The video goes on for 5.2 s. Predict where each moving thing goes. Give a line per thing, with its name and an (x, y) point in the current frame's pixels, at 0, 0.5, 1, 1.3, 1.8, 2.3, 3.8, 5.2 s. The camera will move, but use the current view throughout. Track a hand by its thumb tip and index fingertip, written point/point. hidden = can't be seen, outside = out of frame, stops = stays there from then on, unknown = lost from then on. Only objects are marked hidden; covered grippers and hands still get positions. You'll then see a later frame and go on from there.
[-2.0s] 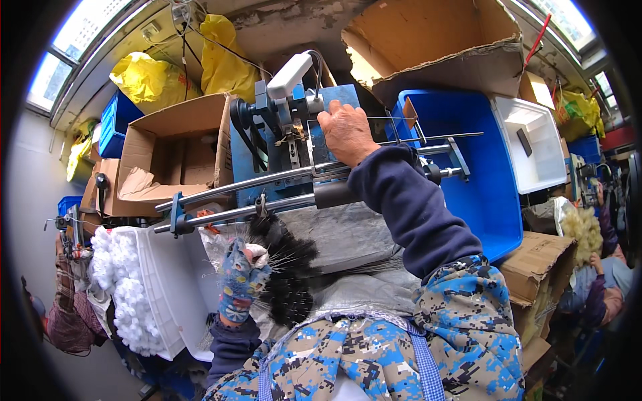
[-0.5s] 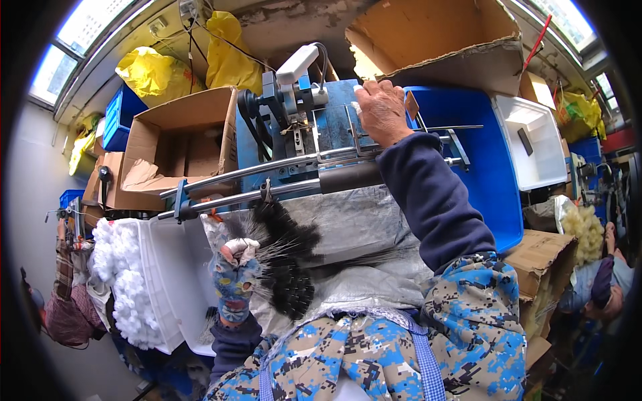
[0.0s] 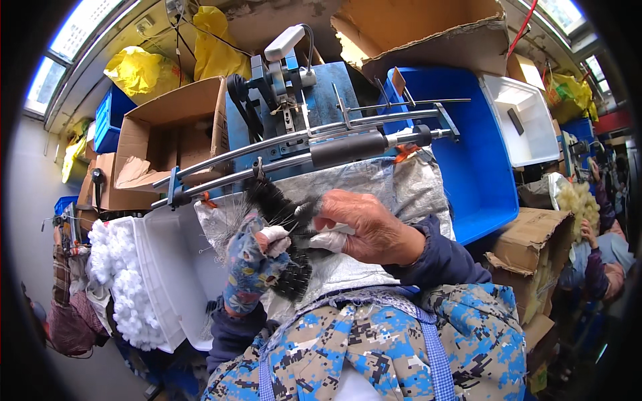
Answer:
sliding metal carriage with dark grip: (347, 149) (347, 149) (342, 159) (342, 160) (341, 161) (342, 162) (340, 156) (340, 163)
thin wire-stem brush: (299, 223) (312, 90) (360, 89) (359, 89) (359, 89) (350, 85) hidden hidden
thin wire-stem brush: hidden hidden hidden hidden hidden hidden (331, 104) (359, 85)
left hand: (280, 242)/(276, 233) (272, 240)/(268, 228) (259, 226)/(260, 220) (267, 226)/(267, 219) (271, 231)/(270, 216) (271, 227)/(271, 220) (243, 226)/(241, 221) (263, 235)/(265, 220)
right hand: (322, 238)/(318, 219) (333, 96)/(327, 87) (322, 100)/(321, 97) (320, 101)/(320, 97) (319, 100)/(318, 97) (320, 101)/(324, 90) (363, 115)/(359, 116) (322, 97)/(322, 95)

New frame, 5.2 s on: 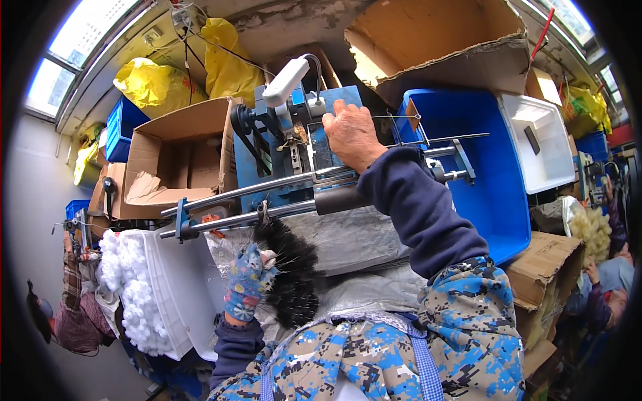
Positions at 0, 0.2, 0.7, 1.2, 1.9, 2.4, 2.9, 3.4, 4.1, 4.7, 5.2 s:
sliding metal carriage with dark grip: (351, 197) (351, 198) (352, 198) (329, 200) (355, 196) (355, 196) (355, 196) (352, 198) (353, 198) (307, 205) (354, 196)
thin wire-stem brush: (373, 116) (373, 116) (363, 116) (346, 117) (351, 117) hidden hidden hidden hidden hidden hidden
thin wire-stem brush: hidden hidden hidden hidden hidden (296, 244) (374, 114) (372, 117) (359, 117) (326, 121) (350, 117)
left hand: (271, 267)/(273, 254) (267, 264)/(268, 254) (267, 266)/(267, 256) (272, 267)/(270, 259) (266, 254)/(266, 249) (299, 266)/(293, 254) (272, 269)/(270, 254) (269, 264)/(271, 256) (273, 265)/(273, 259) (277, 268)/(275, 261) (270, 264)/(268, 257)
right hand: (334, 129)/(334, 126) (334, 129)/(334, 125) (336, 134)/(338, 120) (317, 159)/(329, 126) (366, 120)/(366, 114) (308, 257)/(297, 239) (334, 126)/(332, 125) (329, 131)/(327, 129) (336, 136)/(340, 116) (297, 161)/(310, 133) (361, 128)/(365, 113)

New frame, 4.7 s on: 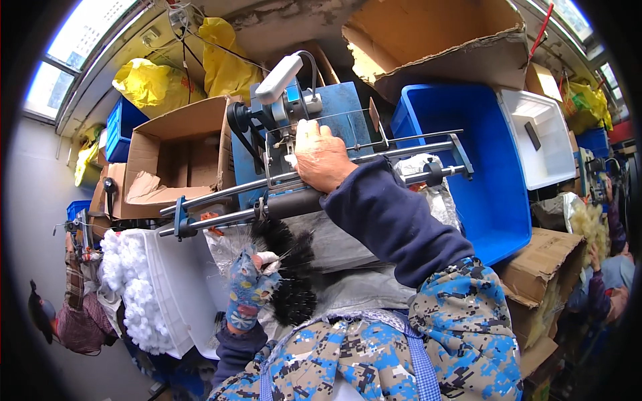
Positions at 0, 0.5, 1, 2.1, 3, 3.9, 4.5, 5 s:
sliding metal carriage with dark grip: (303, 203) (350, 192) stops
thin wire-stem brush: (321, 118) (345, 114) hidden hidden hidden hidden hidden hidden
thin wire-stem brush: hidden hidden hidden (365, 113) (353, 112) (347, 114) hidden hidden
left hand: (274, 265)/(273, 259) (267, 261)/(265, 255) (255, 256)/(251, 249) (271, 258)/(268, 246) (261, 252)/(263, 248) (266, 254)/(265, 250) (269, 260)/(263, 249) (278, 254)/(276, 245)
right hand: (293, 158)/(306, 131) (357, 125)/(360, 109) (370, 236)/(356, 221) (324, 127)/(323, 125) (338, 152)/(346, 124) (357, 135)/(360, 117) (364, 240)/(347, 223) (334, 133)/(326, 125)

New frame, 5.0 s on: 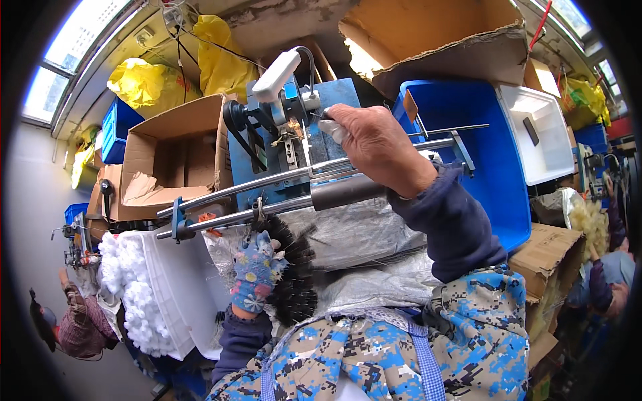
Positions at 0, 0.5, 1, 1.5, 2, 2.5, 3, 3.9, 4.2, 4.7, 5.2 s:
sliding metal carriage with dark grip: (350, 191) (350, 191) (347, 193) (347, 192) (323, 198) (341, 193) (350, 191) stops
thin wire-stem brush: (321, 115) (363, 107) (361, 106) (349, 109) (333, 113) (345, 109) (346, 110) hidden hidden hidden hidden
thin wire-stem brush: hidden hidden hidden hidden hidden hidden hidden (417, 102) (364, 103) (365, 108) (363, 108)
left hand: (277, 254)/(275, 244) (276, 261)/(277, 247) (276, 263)/(272, 248) (278, 261)/(275, 252) (286, 263)/(284, 253) (273, 263)/(271, 254) (277, 260)/(275, 252) (274, 259)/(269, 250) (274, 265)/(270, 250) (271, 263)/(267, 257) (275, 264)/(279, 253)
right hand: (333, 130)/(325, 122) (320, 126)/(319, 123) (319, 123)/(315, 122) (338, 146)/(345, 118) (314, 154)/(324, 122) (331, 153)/(338, 127) (368, 117)/(366, 113) (415, 128)/(396, 122) (322, 119)/(321, 117) stops

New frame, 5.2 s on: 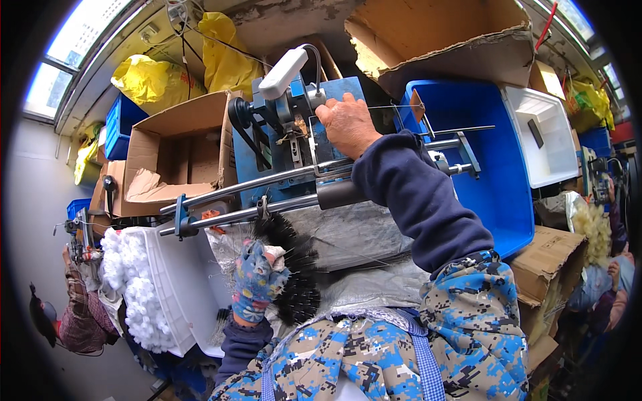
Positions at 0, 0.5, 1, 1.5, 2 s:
sliding metal carriage with dark grip: (354, 192) (354, 193) (353, 193) (355, 190) (341, 192)
thin wire-stem brush: (370, 107) (370, 108) (367, 105) (360, 107) (348, 110)
left hand: (279, 262)/(283, 251) (281, 259)/(286, 251) (285, 259)/(289, 250) (289, 257)/(295, 250) (292, 261)/(297, 254)
right hand: (330, 121)/(326, 120) (330, 124)/(325, 120) (324, 119)/(319, 120) (345, 146)/(356, 115) (330, 150)/(340, 119)

